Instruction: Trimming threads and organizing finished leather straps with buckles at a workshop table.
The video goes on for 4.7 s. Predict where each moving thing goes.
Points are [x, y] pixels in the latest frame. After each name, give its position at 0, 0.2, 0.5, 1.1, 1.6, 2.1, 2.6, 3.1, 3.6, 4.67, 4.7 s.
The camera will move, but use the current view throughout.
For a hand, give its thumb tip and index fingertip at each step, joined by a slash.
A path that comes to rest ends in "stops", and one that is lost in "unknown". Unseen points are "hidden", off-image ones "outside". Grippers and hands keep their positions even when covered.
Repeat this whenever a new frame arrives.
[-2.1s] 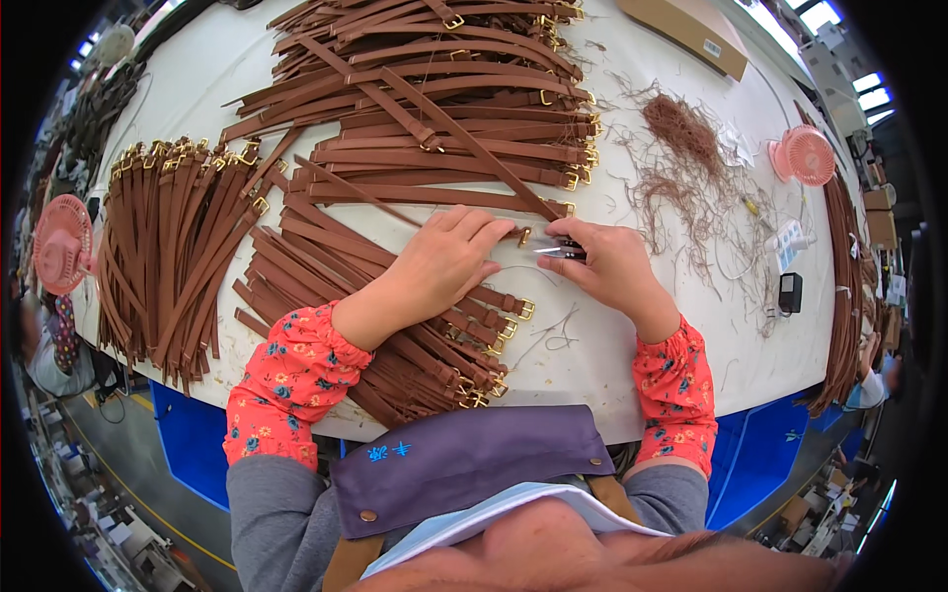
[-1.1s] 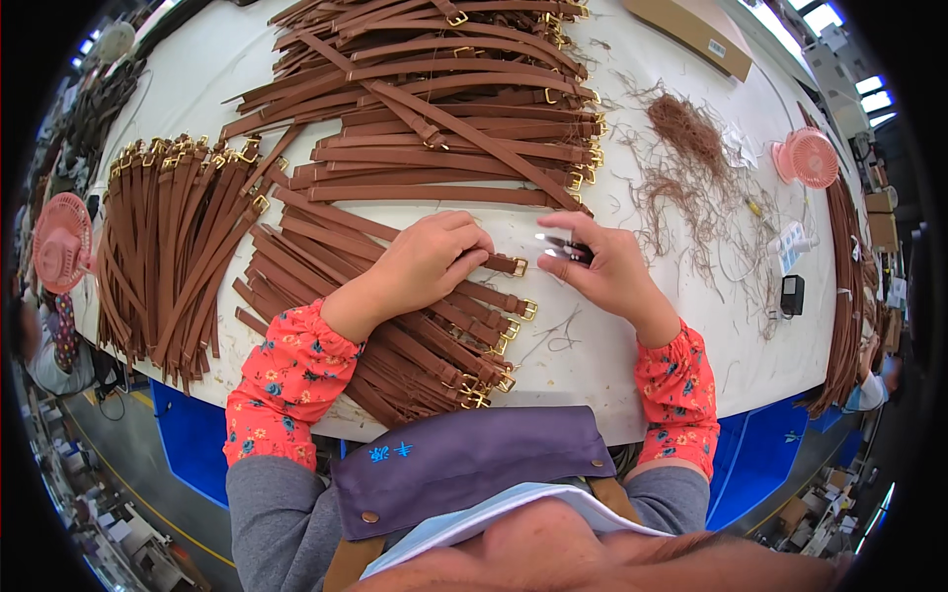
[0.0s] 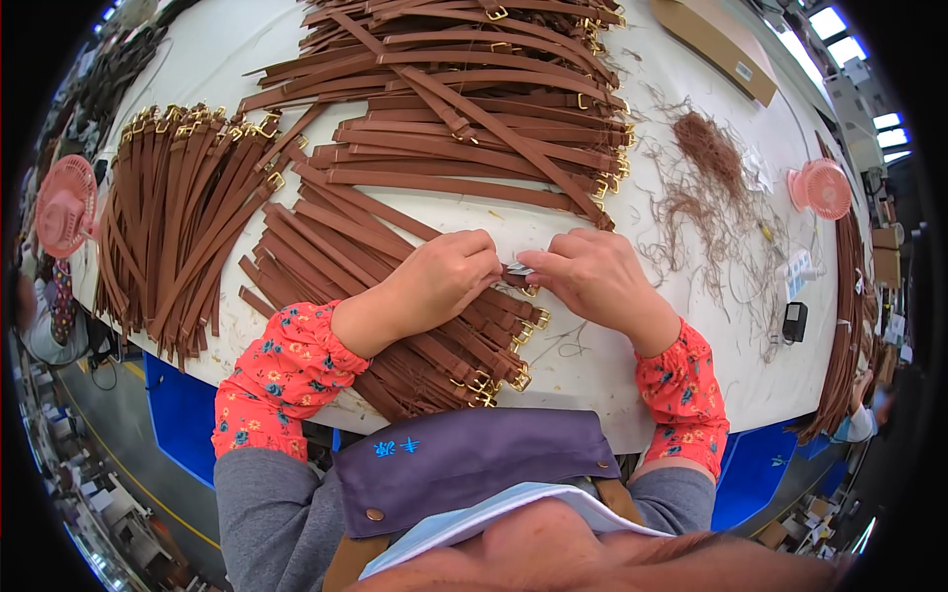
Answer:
left hand: [492, 281]/[492, 271] [491, 279]/[486, 271] [491, 279]/[486, 271] [487, 275]/[487, 267] [488, 271]/[487, 263] [491, 275]/[491, 266] [495, 273]/[493, 267] [493, 274]/[491, 266] [494, 274]/[492, 267] [489, 269]/[491, 261] [490, 259]/[490, 250]

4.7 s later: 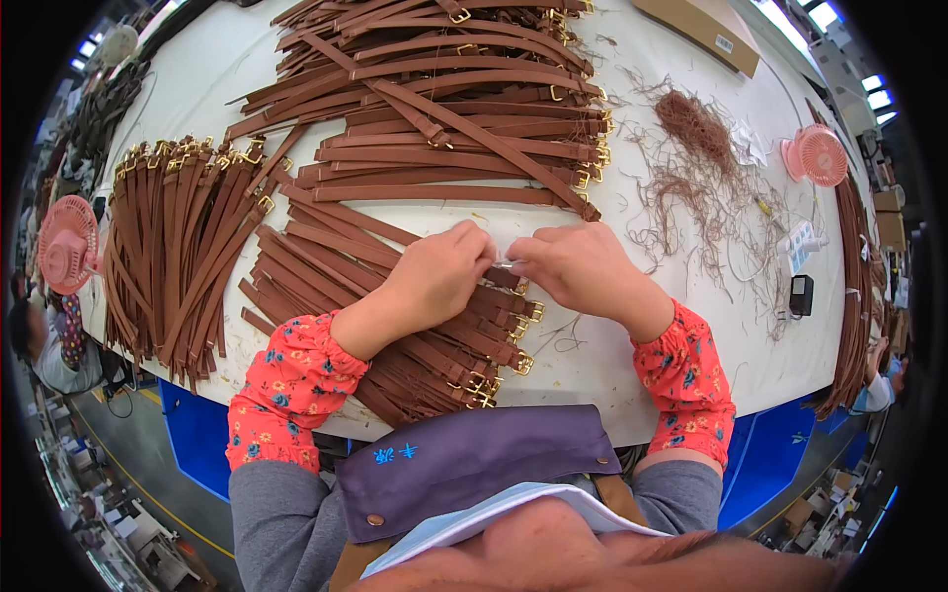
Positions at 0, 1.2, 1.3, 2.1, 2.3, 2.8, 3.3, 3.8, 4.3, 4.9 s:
metal thread snips: [511, 265] [522, 281] [522, 281] [544, 271] [527, 282] [520, 281] [538, 289] [544, 288] [529, 275] [535, 253]
left hand: [481, 261]/[480, 252] [488, 282]/[496, 274] [489, 283]/[496, 275] [494, 284]/[503, 272] [495, 281]/[495, 274] [494, 280]/[494, 272] [479, 274]/[490, 256] [488, 281]/[491, 260] [498, 266]/[494, 258] [504, 281]/[504, 265]
right hand: [524, 273]/[522, 260] [535, 290]/[542, 285] [535, 291]/[542, 285] [539, 283]/[540, 261] [534, 293]/[535, 274] [527, 292]/[541, 284] [535, 295]/[531, 270] [545, 296]/[531, 275] [532, 280]/[516, 262] [535, 261]/[530, 247]

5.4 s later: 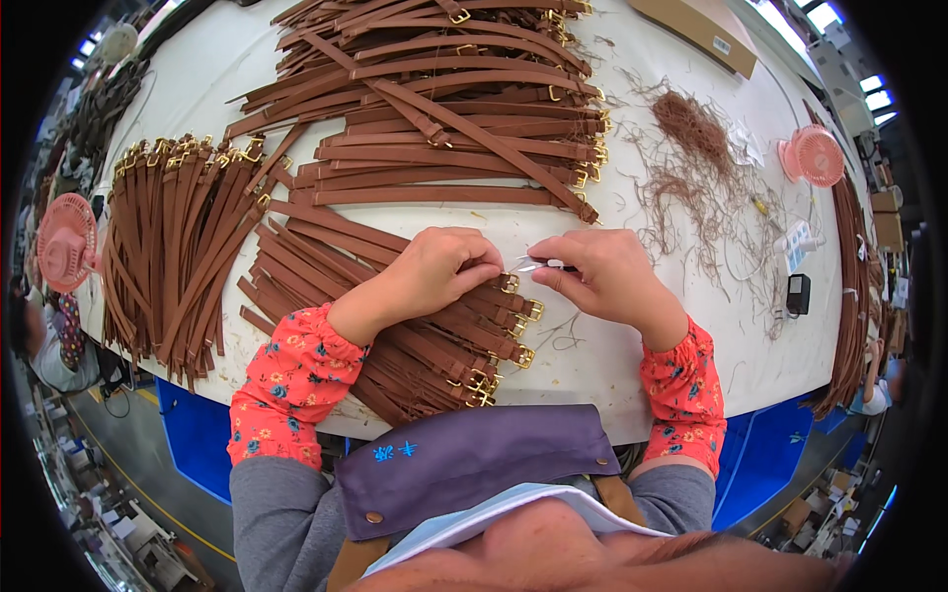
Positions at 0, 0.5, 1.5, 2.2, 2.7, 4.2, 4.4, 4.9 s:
metal thread snips: [542, 263] [511, 276] [516, 275] [502, 269] [500, 270] [502, 270] [501, 269] [575, 215]
left hand: [493, 271]/[491, 266] [494, 273]/[489, 265] [460, 214]/[465, 200] [481, 273]/[484, 264] [481, 270]/[480, 264] [483, 268]/[484, 262] [484, 269]/[483, 263] [425, 186]/[424, 166]
right hand: [537, 273]/[542, 257] [522, 284]/[540, 279] [528, 282]/[540, 277] [516, 275]/[530, 270] [511, 273]/[529, 268] [515, 276]/[529, 272] [513, 276]/[528, 273] [553, 232]/[564, 205]

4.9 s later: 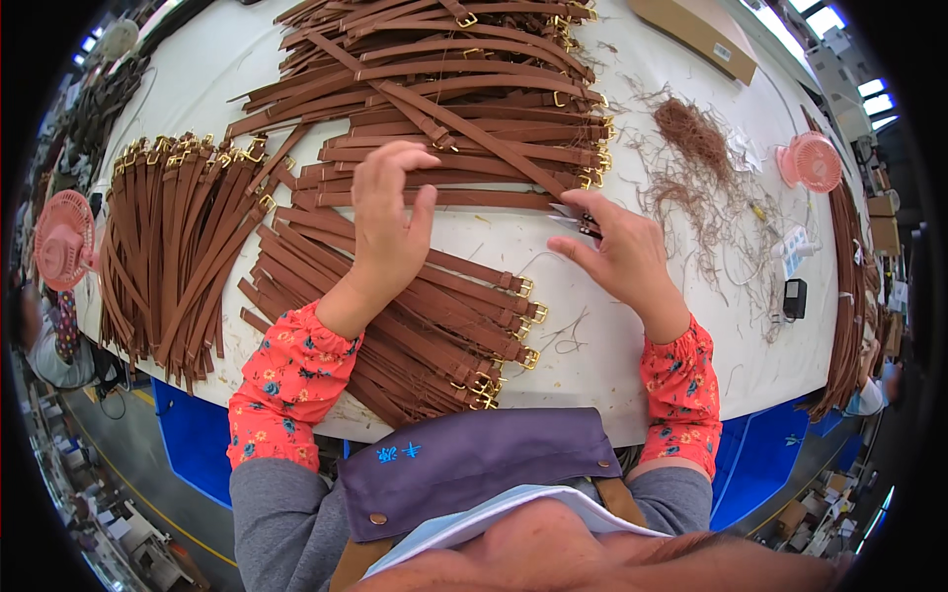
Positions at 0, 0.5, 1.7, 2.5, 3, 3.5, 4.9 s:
metal thread snips: [578, 221] [551, 264] [550, 252] [535, 290] [548, 252] [535, 243] [510, 264]
brown leather strap with gold buckle: [493, 144] [455, 160] [386, 231] [411, 252] stops
brown leather strap with gold buckle: [447, 197] [447, 197] [438, 220] [380, 216] [393, 228] [392, 229] [393, 221]
left hand: [430, 189]/[430, 169] [499, 276]/[496, 267] [486, 272]/[487, 253] [475, 244]/[477, 225] [499, 262]/[504, 249] [489, 246]/[494, 213] [494, 260]/[492, 252]
right hand: [556, 237]/[567, 210] [545, 262]/[542, 240] [530, 266]/[549, 246] [537, 298]/[527, 279] [543, 259]/[531, 239] [532, 251]/[531, 242] [525, 268]/[534, 265]

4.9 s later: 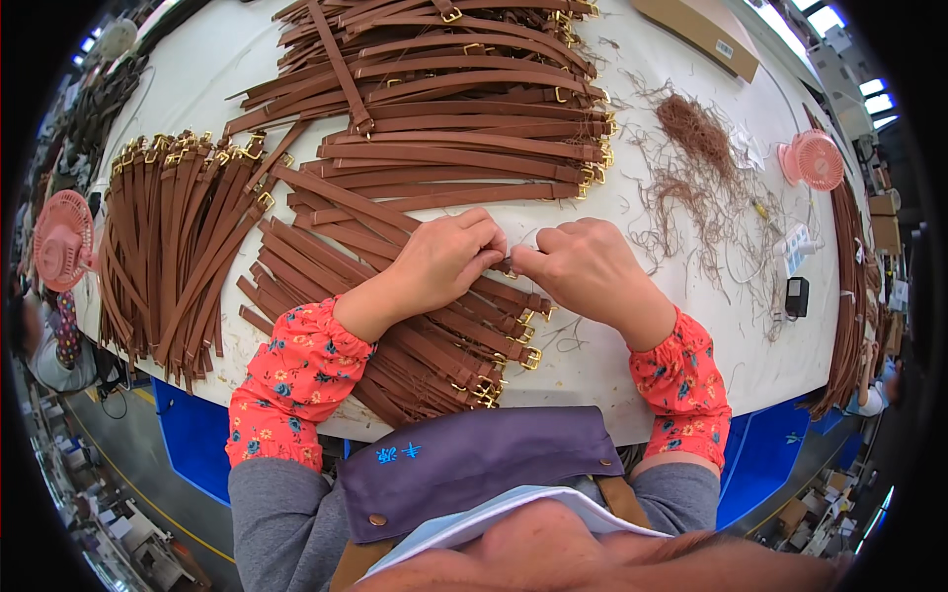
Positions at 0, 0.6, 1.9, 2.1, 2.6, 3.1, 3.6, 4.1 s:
metal thread snips: [511, 260] [516, 263] hidden hidden [505, 258] [498, 258] [498, 255] [537, 276]
left hand: [495, 257]/[493, 249] [473, 215]/[472, 210] [487, 256]/[480, 247] [487, 256]/[482, 246] [474, 243]/[489, 224] [480, 253]/[478, 247] [483, 251]/[478, 244] [472, 266]/[477, 252]
right hand: [526, 265]/[536, 261] [538, 267]/[536, 264] [524, 270]/[520, 256] [524, 265]/[524, 257] [517, 264]/[528, 261] [507, 263]/[523, 257] [514, 263]/[523, 260] [540, 282]/[530, 257]

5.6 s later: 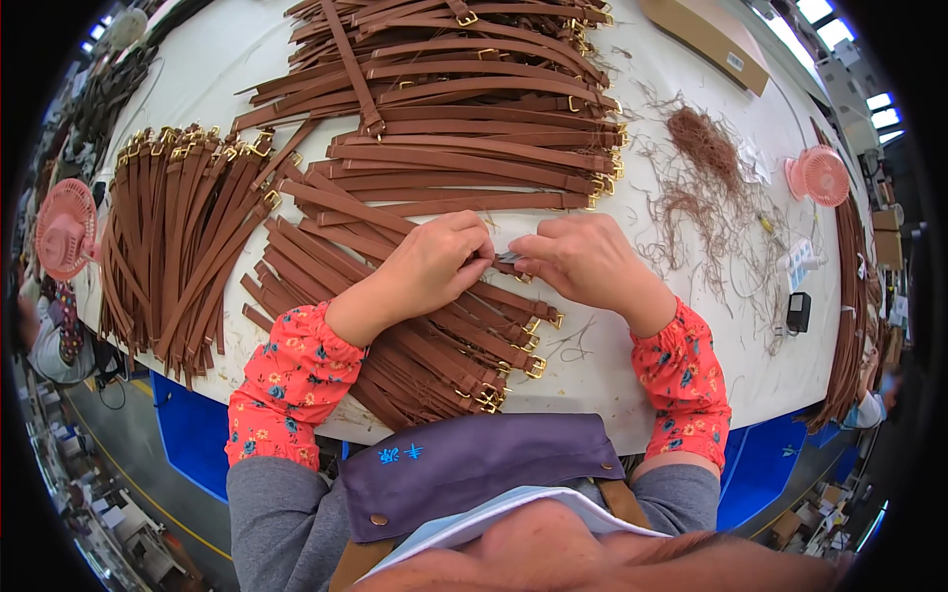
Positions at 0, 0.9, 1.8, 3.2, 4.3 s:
right hand: [522, 265]/[523, 249] [516, 263]/[515, 258] [517, 264]/[513, 256] [536, 275]/[536, 264] [533, 272]/[540, 269]

